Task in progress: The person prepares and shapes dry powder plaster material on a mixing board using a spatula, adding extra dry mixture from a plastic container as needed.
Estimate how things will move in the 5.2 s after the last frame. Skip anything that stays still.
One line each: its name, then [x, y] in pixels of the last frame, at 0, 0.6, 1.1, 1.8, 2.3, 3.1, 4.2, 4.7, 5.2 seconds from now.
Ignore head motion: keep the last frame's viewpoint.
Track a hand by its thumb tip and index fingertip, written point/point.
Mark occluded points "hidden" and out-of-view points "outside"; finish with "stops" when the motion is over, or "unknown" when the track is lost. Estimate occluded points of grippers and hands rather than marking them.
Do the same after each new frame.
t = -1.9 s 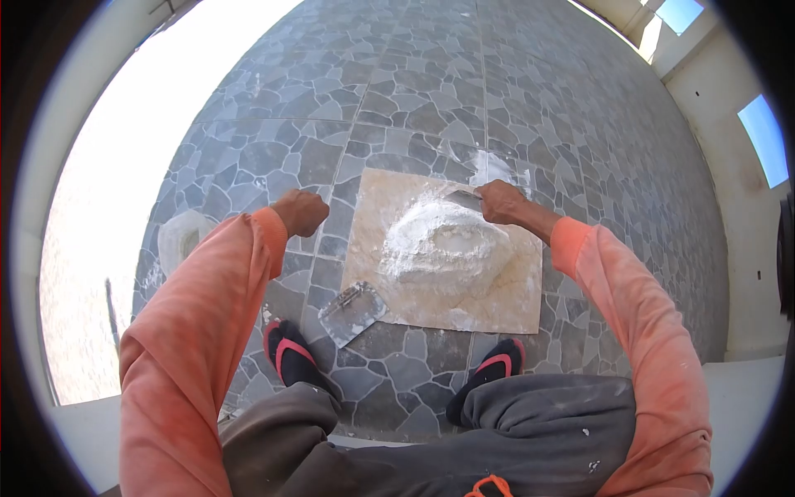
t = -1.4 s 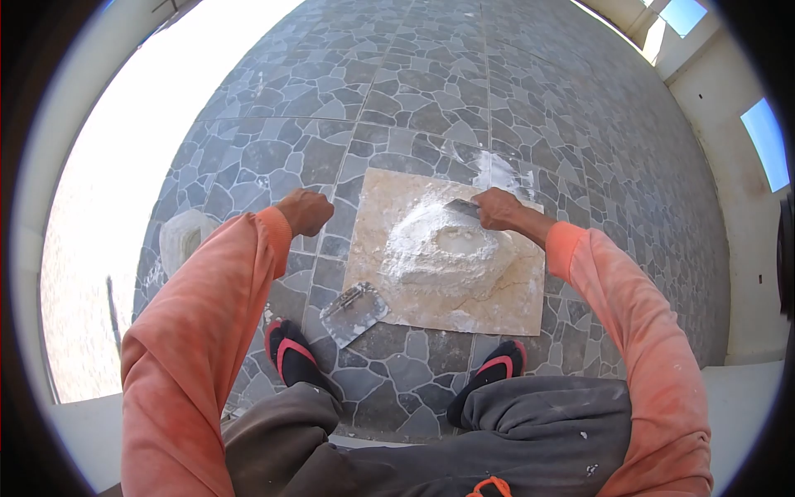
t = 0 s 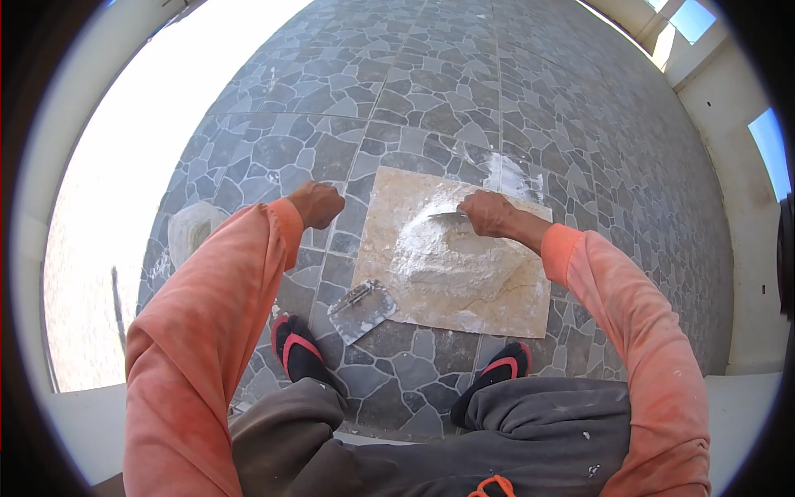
metal plastering spatula: [448, 216] [450, 220] [536, 245] [521, 243] [508, 229] [506, 229] [541, 251] [533, 257] [523, 264]
left hand: [321, 212]/[323, 214] [322, 217]/[319, 211] [324, 218]/[320, 213] [318, 221]/[315, 216] [317, 216]/[314, 212] [313, 211]/[315, 213] [309, 207]/[310, 207] [307, 197]/[306, 197] [297, 192]/[291, 192]
right hand: [477, 216]/[467, 213] [482, 214]/[472, 213] [544, 244]/[543, 240] [526, 241]/[526, 237] [522, 230]/[517, 224] [516, 228]/[512, 224] [551, 248]/[553, 246] [541, 255]/[541, 253] [532, 261]/[529, 262]

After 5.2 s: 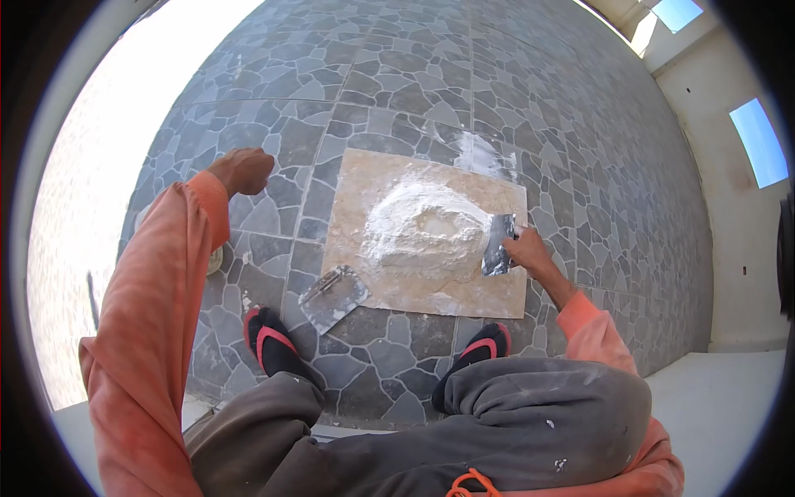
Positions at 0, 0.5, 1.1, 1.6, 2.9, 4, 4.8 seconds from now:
metal plastering spatula: [498, 244] [484, 255] [449, 255] [450, 262] [434, 256] [511, 249] [497, 239]
left hand: [261, 178]/[254, 179] [264, 178]/[257, 177] [261, 179]/[255, 179] [257, 180]/[251, 178] [245, 170]/[237, 172] [240, 173]/[233, 175] [237, 175]/[234, 178]
right hand: [507, 240]/[504, 241] [490, 250]/[484, 245] [464, 245]/[456, 241] [464, 261]/[455, 251] [449, 252]/[444, 244] [524, 246]/[520, 245] [504, 230]/[503, 235]

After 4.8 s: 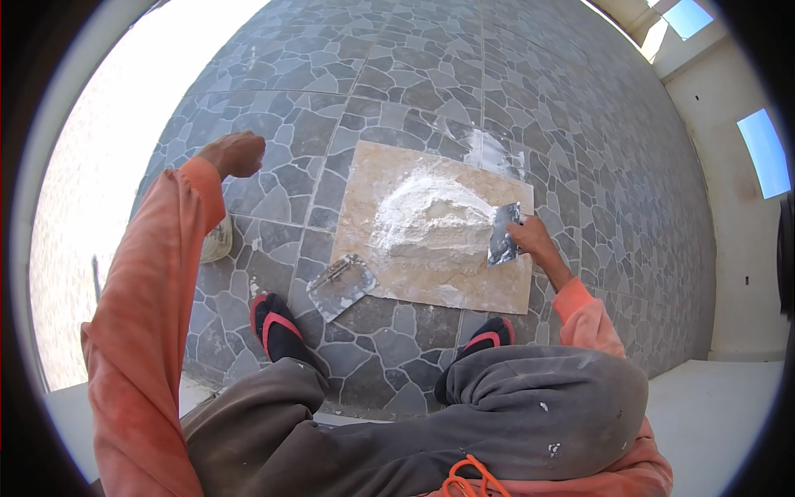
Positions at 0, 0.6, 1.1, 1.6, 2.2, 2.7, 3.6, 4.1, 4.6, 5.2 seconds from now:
metal plastering spatula: [504, 234] [499, 219] [483, 200] [453, 184] [432, 195] [432, 204] [509, 225] [493, 215] [470, 201] [504, 214]
right hand: [511, 225]/[510, 230] [503, 212]/[507, 215] [484, 195]/[487, 194] [464, 189]/[465, 187] [455, 192]/[449, 190] [459, 197]/[447, 195] [515, 221]/[515, 216] [502, 213]/[503, 211] [485, 205]/[486, 202] [512, 210]/[514, 205]

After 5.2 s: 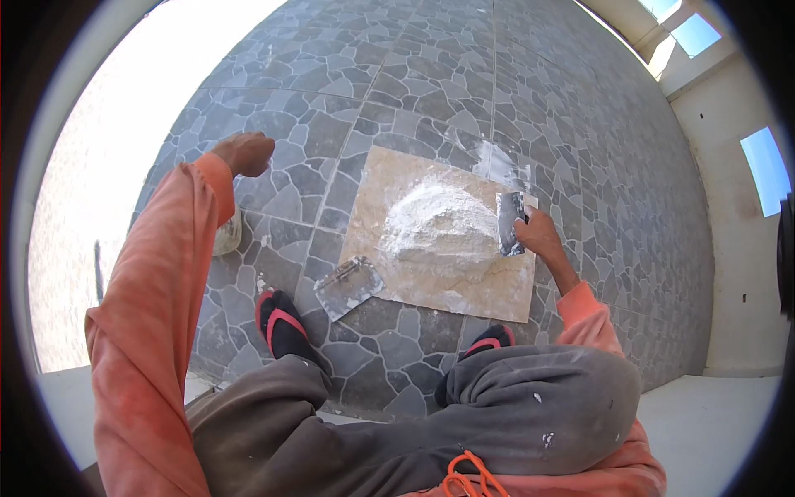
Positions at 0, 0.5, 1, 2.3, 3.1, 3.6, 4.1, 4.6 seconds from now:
metal plastering spatula: [511, 224] [509, 250] [496, 244] [472, 249] [447, 253] [413, 284] [431, 280] [424, 265]
right hand: [519, 221]/[520, 216] [517, 247]/[517, 248] [503, 241]/[501, 241] [492, 238]/[485, 228] [466, 257]/[472, 251] [428, 301]/[431, 296] [427, 295]/[428, 289] [436, 282]/[436, 276]

